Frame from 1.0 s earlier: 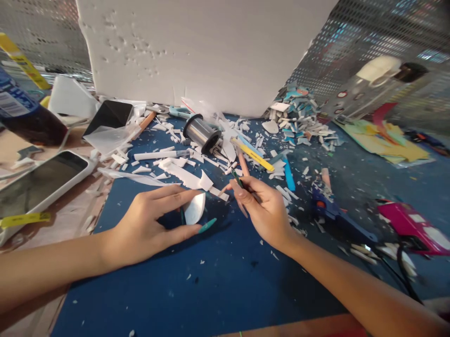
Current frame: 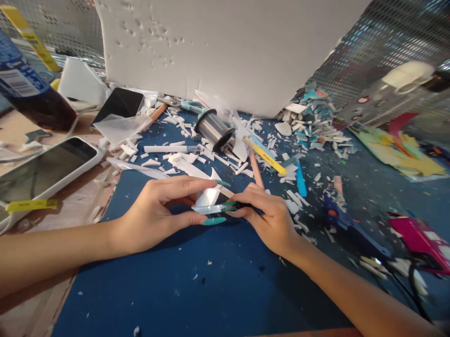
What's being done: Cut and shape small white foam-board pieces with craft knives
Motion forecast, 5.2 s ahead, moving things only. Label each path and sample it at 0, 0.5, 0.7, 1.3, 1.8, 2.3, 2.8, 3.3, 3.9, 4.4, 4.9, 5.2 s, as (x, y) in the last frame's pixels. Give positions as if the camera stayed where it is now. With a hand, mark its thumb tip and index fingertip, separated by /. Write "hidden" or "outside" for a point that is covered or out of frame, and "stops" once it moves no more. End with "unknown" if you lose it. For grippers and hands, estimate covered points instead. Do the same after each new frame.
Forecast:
small white foam-board piece: (207, 198) (207, 199) (207, 200) (209, 216) (209, 202) (206, 199) (206, 205) (207, 209) (209, 210) (205, 209) (208, 213) (208, 215)
green craft knife: (229, 206) (228, 205) (229, 207) (224, 217) (226, 209) (226, 209) (225, 212) stops
left hand: (208, 213)/(223, 186) (208, 210)/(223, 187) (206, 212)/(223, 191) (205, 217)/(227, 208) (212, 227)/(214, 184) (205, 206)/(207, 191) (204, 211)/(213, 194) (206, 214)/(214, 199) stops
right hand: (234, 206)/(226, 204) (236, 206)/(227, 204) (239, 207)/(228, 207) (231, 214)/(224, 214) (230, 209)/(226, 209) (233, 213)/(226, 210) (230, 213)/(224, 211) (230, 216)/(224, 215) (232, 216)/(224, 214) (237, 214)/(226, 212) (233, 214)/(224, 213) (231, 216)/(224, 213)

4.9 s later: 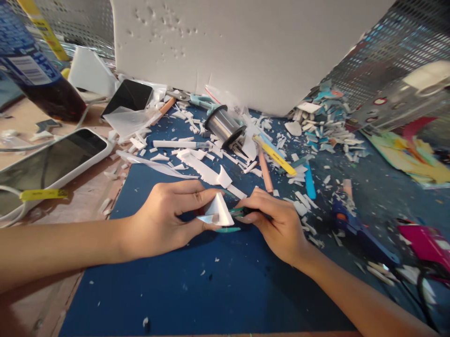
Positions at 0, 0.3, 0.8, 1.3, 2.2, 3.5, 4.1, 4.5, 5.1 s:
small white foam-board piece: (219, 212) (220, 214) (223, 217) (221, 217) (226, 222) (224, 221) (228, 229) (226, 232) (227, 234)
left hand: (219, 212)/(226, 197) (221, 214)/(226, 198) (223, 219)/(229, 204) (225, 223)/(230, 200) (224, 220)/(234, 203) (227, 224)/(228, 209) (226, 229)/(233, 215) (225, 230)/(230, 215) (220, 233)/(232, 217)

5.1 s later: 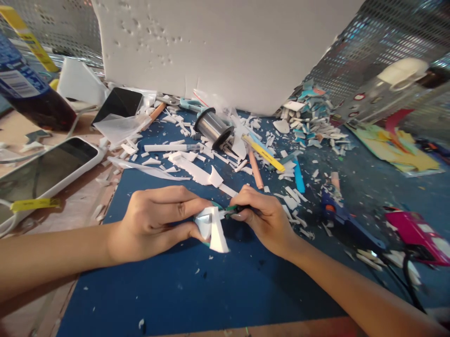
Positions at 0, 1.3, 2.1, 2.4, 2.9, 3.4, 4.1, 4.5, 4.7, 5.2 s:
small white foam-board piece: (214, 229) (203, 213) (208, 205) (203, 195) (204, 193) (200, 208) (209, 207) (208, 207) (208, 207) (203, 201)
green craft knife: (231, 211) (234, 200) (242, 188) (239, 191) (229, 199) (237, 197) (246, 199) (244, 200) (242, 198) (226, 202)
left hand: (207, 228)/(219, 213) (223, 235)/(207, 201) (213, 218)/(215, 191) (208, 202)/(210, 186) (214, 209)/(208, 184) (223, 232)/(195, 206) (216, 219)/(209, 199) (213, 213)/(213, 190) (211, 211)/(212, 195) (204, 203)/(209, 185)
right hand: (236, 215)/(228, 215) (220, 223)/(212, 223) (230, 211)/(220, 210) (244, 195)/(240, 219) (234, 204)/(236, 233) (223, 214)/(201, 208) (226, 221)/(212, 217) (223, 220)/(206, 212) (234, 213)/(214, 209) (231, 203)/(244, 230)

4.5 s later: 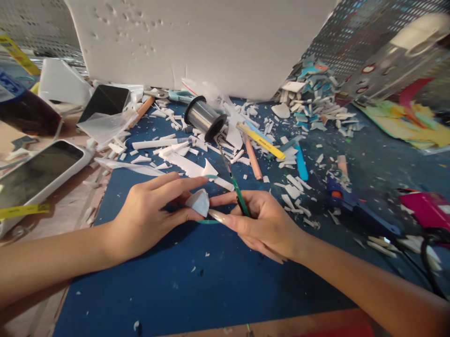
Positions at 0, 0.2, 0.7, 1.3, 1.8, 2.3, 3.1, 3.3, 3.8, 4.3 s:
green craft knife: (238, 192) (235, 190) (220, 196) (216, 199) (215, 200) (213, 203) (234, 181) (232, 188) (237, 191) (237, 191)
left hand: (204, 208)/(204, 184) (202, 206)/(204, 189) (196, 199)/(200, 179) (198, 198)/(203, 189) (201, 197)/(205, 192) (200, 201)/(209, 192) (207, 211)/(206, 186) (208, 216)/(204, 191) (204, 208)/(201, 190) (205, 213)/(202, 189)
right hand: (215, 215)/(198, 207) (225, 207)/(206, 204) (224, 196)/(240, 224) (222, 200)/(244, 228) (220, 201)/(244, 231) (219, 205)/(244, 234) (241, 187)/(225, 209) (223, 204)/(207, 202) (218, 215)/(203, 206) (217, 215)/(205, 209)

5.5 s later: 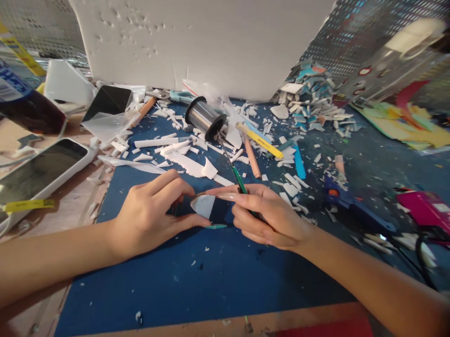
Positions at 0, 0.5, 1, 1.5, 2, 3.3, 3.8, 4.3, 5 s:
small white foam-board piece: (203, 206) (200, 204) (201, 209) (201, 208) (194, 199) stops
green craft knife: (239, 181) (243, 170) (238, 161) (249, 162) stops
teal pen: (287, 144) (287, 144) (287, 144) (286, 145) (286, 147) (262, 250) (226, 327) (285, 181) (228, 183)
left hand: (212, 219)/(192, 199) (208, 216)/(201, 196) (209, 224)/(207, 206) (205, 216)/(204, 197) (202, 222)/(195, 182) (197, 262)/(199, 256) (200, 321)/(185, 311) unknown
right hand: (228, 195)/(203, 196) (231, 183)/(213, 173) (238, 174)/(239, 167) (268, 145)/(268, 148) (291, 149)/(274, 146) (227, 249)/(209, 260) outside (279, 162)/(263, 176) (199, 184)/(212, 197)

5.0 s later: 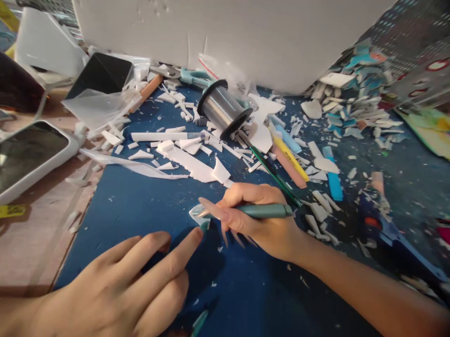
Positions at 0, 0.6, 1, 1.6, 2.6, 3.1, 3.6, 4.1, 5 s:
teal pen: (252, 212) (250, 210) (250, 210) (249, 211) (251, 209) (262, 217) (259, 219) (262, 229) (258, 232)
right hand: (213, 209)/(227, 226) (214, 207)/(227, 226) (211, 209)/(229, 227) (215, 213)/(227, 228) (216, 208)/(233, 222) (227, 203)/(241, 230) (222, 205)/(239, 230) (228, 206)/(246, 237) (226, 208)/(244, 238)

